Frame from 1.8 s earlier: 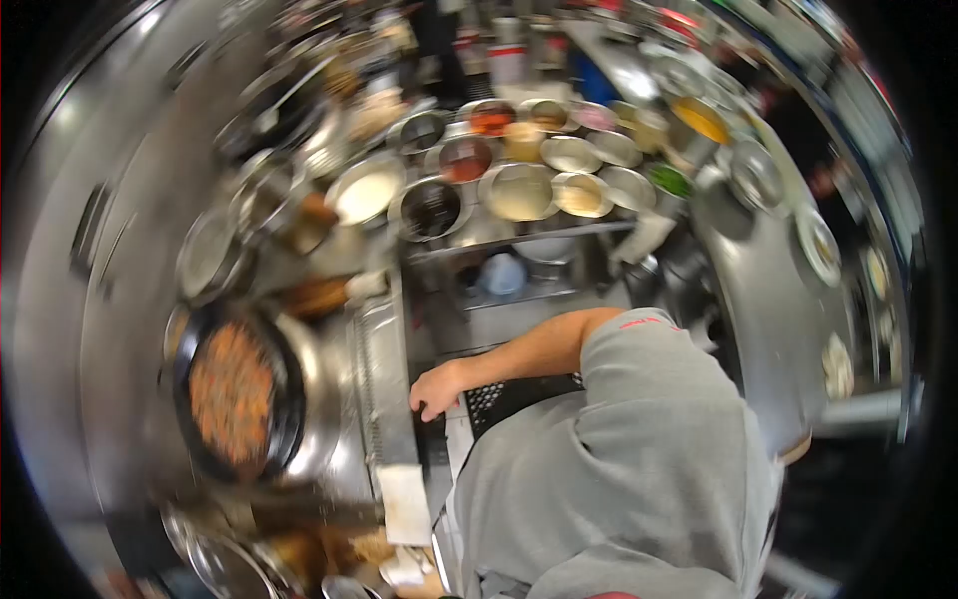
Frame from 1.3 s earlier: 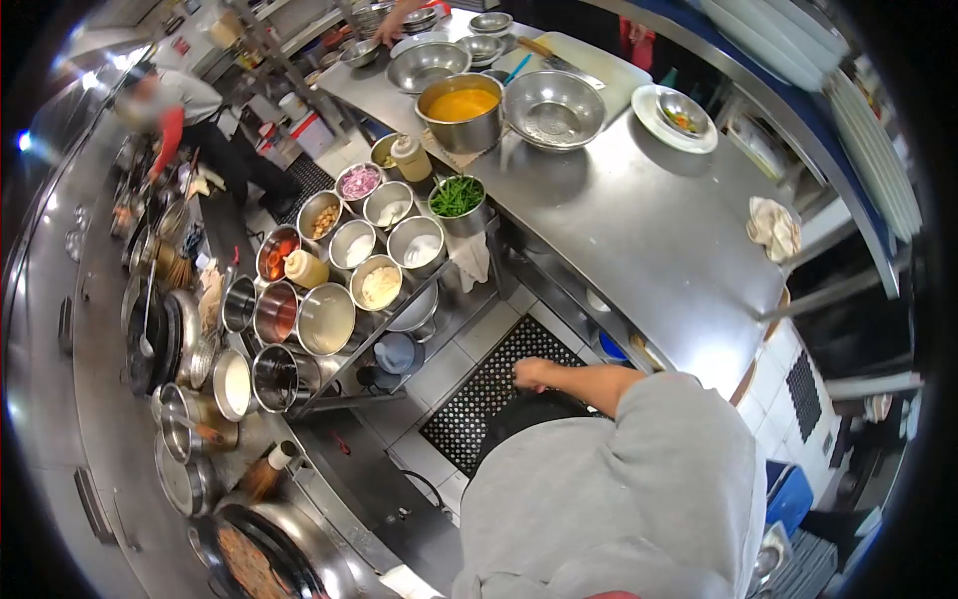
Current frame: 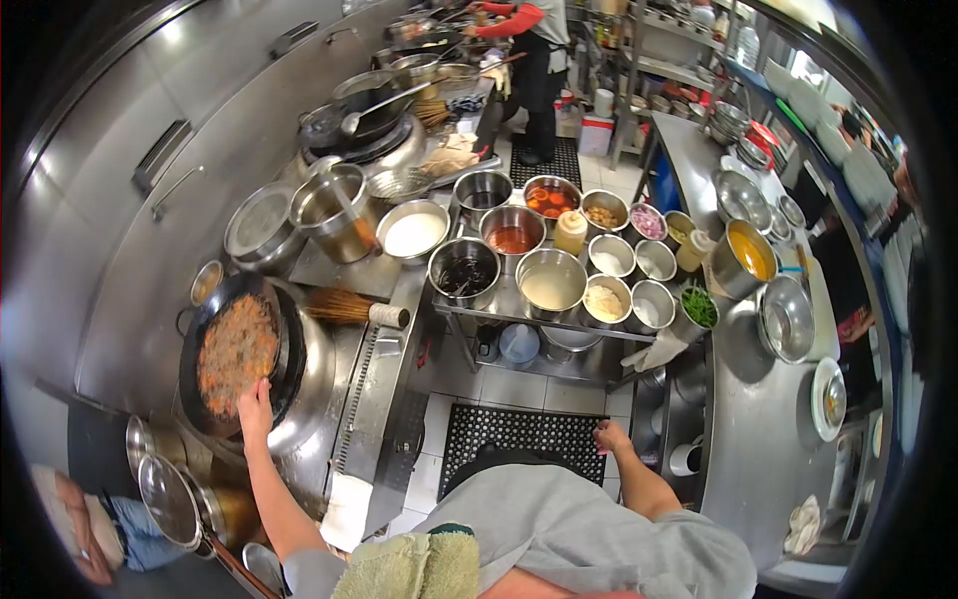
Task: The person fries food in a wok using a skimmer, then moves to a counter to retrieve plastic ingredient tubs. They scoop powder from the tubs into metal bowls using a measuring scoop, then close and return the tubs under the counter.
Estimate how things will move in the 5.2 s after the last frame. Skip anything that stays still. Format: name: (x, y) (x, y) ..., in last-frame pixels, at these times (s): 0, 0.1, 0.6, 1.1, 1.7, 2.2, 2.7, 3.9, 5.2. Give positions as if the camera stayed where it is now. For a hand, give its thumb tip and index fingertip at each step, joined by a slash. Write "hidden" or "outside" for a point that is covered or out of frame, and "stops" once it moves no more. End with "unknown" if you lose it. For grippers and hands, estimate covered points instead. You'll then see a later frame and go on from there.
long steel ladle with wooden grip: (346, 205) (346, 205) (346, 205) (346, 205) (346, 205) (332, 197) (284, 329) (337, 520) (328, 518)
fine mesh skimmer with steel wire handle: (172, 505) (172, 505) (172, 505) (172, 505) (172, 505) (172, 505) (172, 505) (176, 522) (155, 377)
left hand: (264, 381)/(264, 385) (264, 379)/(265, 382) (267, 383)/(261, 380) (471, 495)/(464, 494) (438, 516)/(439, 514) (512, 542)/(513, 536) (430, 466)/(415, 465) (414, 558)/(410, 563) (410, 583)/(402, 595)
right hand: (593, 433)/(595, 428) (593, 440)/(595, 437) (618, 468)/(618, 470) (611, 454)/(611, 453) (403, 219)/(398, 241) (332, 228)/(334, 229) (355, 389)/(359, 384) (244, 588)/(212, 552) (167, 343)/(166, 346)

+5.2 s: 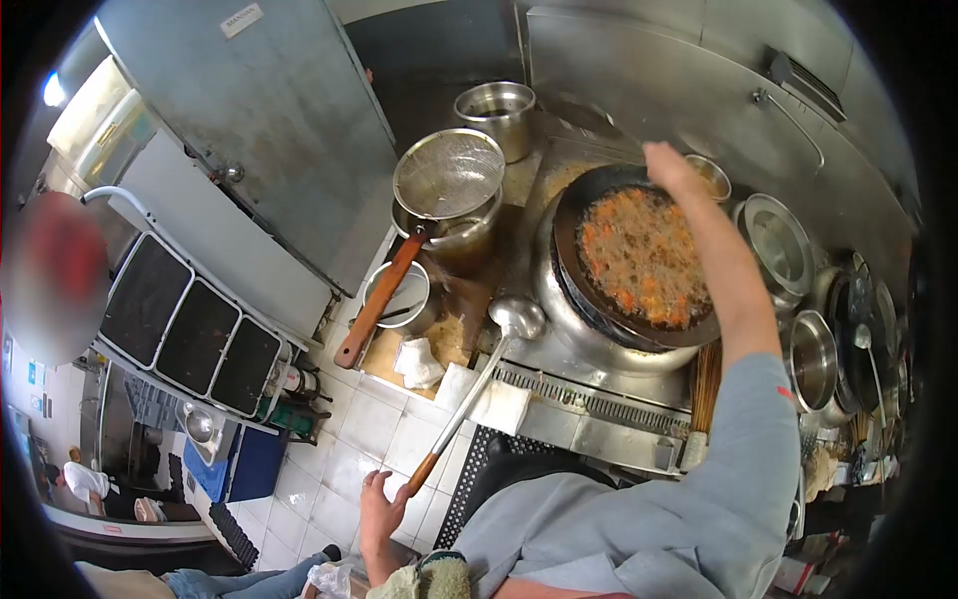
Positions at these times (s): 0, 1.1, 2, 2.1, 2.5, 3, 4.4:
wire strainer with wooden handle: (430, 214) (567, 121) (428, 222) (430, 221) (437, 218) stops
fine mesh skimmer with steel wire handle: (596, 127) (768, 259) (678, 250) (677, 244) (700, 240) (701, 241) (713, 304)
left hand: (405, 489)/(388, 473) (513, 187)/(518, 160) (380, 334)/(389, 327) (378, 324)/(388, 318) (368, 310)/(368, 296) (521, 416)/(527, 407) (339, 569)/(324, 564)
right hand: (653, 158)/(647, 152) (767, 425)/(777, 400) (736, 356)/(728, 339) (736, 360)/(729, 340) (778, 422)/(782, 382) (770, 404)/(773, 366) (784, 483)/(790, 446)

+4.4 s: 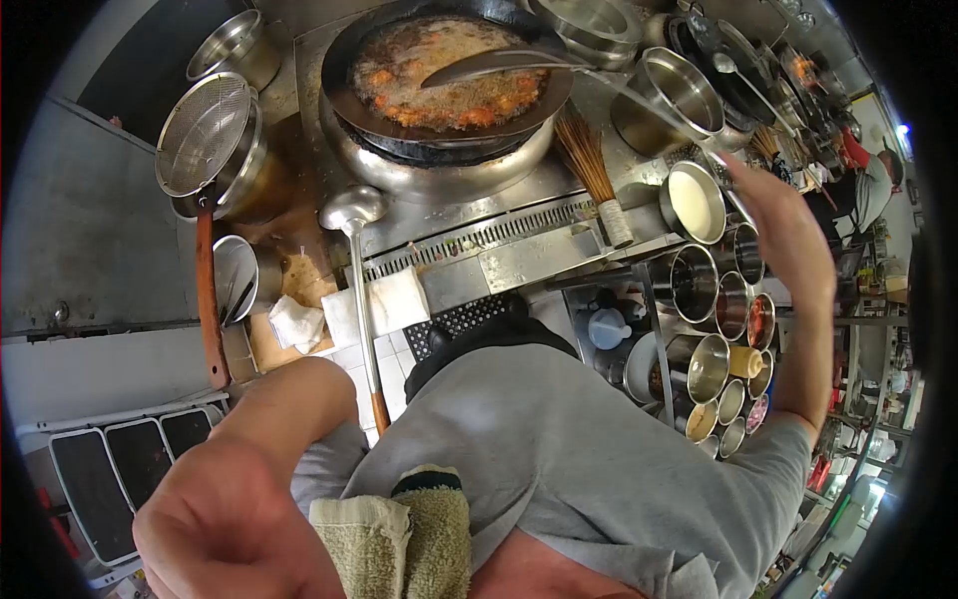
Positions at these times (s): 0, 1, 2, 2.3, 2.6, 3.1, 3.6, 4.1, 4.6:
fine mesh skimmer with steel wire handle: (539, 63) (537, 23) (550, 23) (505, 49) (546, 2) (495, 59) (500, 31) (521, 49) (506, 31)
left hand: outside (457, 473)/(442, 506) (487, 322)/(498, 305) (484, 314)/(497, 296) (457, 334)/(465, 314) (438, 340)/(441, 322) (455, 319)/(462, 300) (474, 306)/(484, 290) (461, 327)/(467, 313)
right hand: (749, 195)/(728, 153) (639, 105)/(628, 82) (770, 185)/(752, 137) (675, 162)/(658, 126) (677, 109)/(667, 79) (607, 125)/(588, 110) (693, 144)/(671, 105) (705, 166)/(686, 127) (670, 140)/(658, 102)

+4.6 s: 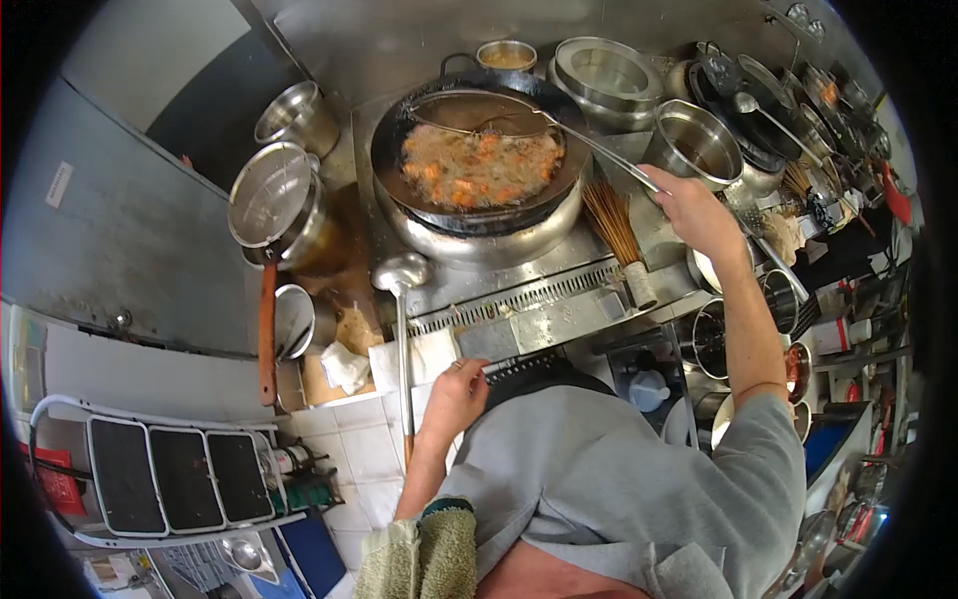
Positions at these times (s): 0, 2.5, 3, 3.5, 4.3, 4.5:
fine mesh skimmer with steel wire handle: (512, 114) (507, 134) stops
left hand: (480, 379)/(485, 367) (559, 236)/(548, 223) unknown
right hand: (661, 198)/(646, 163) (641, 471)/(655, 464) unknown

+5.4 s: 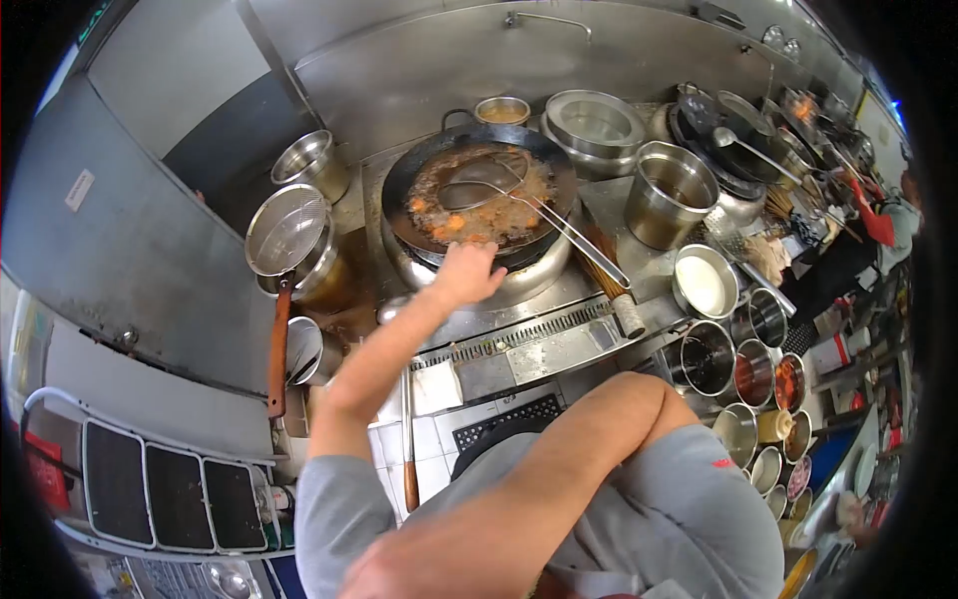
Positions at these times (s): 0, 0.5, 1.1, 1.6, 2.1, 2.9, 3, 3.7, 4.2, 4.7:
fine mesh skimmer with steel wire handle: (491, 186) (491, 186) (497, 169) (522, 152) (533, 168) (511, 169) (519, 169) (510, 153) (527, 114) (512, 139)
left hand: (502, 273)/(492, 256) (497, 280)/(491, 253) (495, 288)/(484, 252) (492, 280)/(487, 247) (508, 257)/(502, 245) (511, 288)/(501, 249) (508, 293)/(499, 255) stops
right hand: outside (587, 255)/(585, 213) (599, 246)/(590, 222) (602, 266)/(599, 243) (590, 230)/(584, 227) (648, 237)/(632, 209) (661, 237)/(643, 206) (640, 246)/(619, 213) (620, 206)/(612, 180) (590, 201)/(580, 186)

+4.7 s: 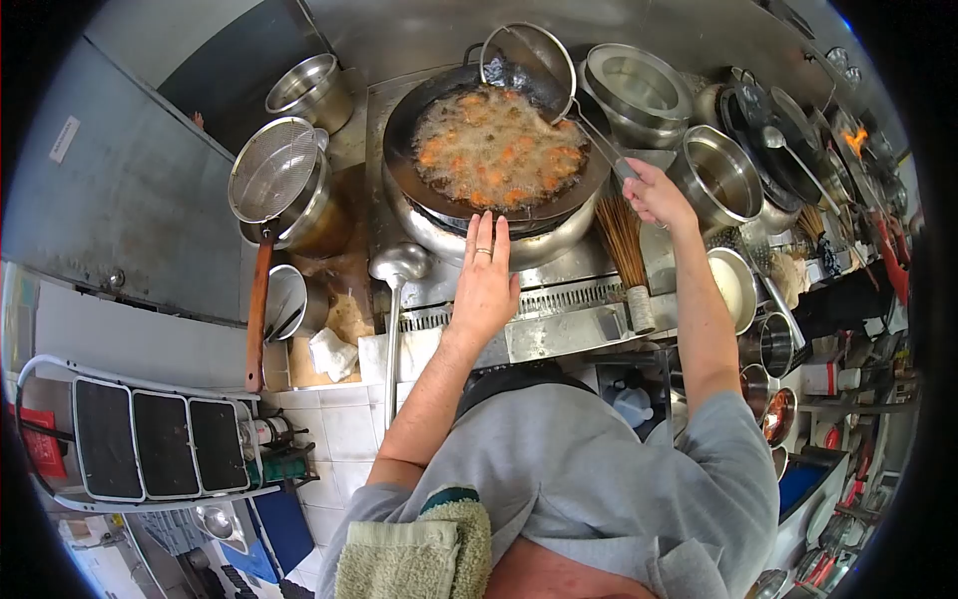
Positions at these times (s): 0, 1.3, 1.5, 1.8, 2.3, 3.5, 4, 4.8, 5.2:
fine mesh skimmer with steel wire handle: (545, 85) (487, 109) (485, 93) (477, 105) (505, 100) (476, 120) (520, 68) (515, 83) (388, 36)
right hand: (630, 184)/(620, 162) (577, 167)/(571, 158) (576, 149)/(570, 138) (581, 154)/(577, 141) (595, 153)/(581, 138) (563, 191)/(555, 180) (642, 191)/(631, 158) (628, 170)/(615, 169) (466, 46)/(468, 46)

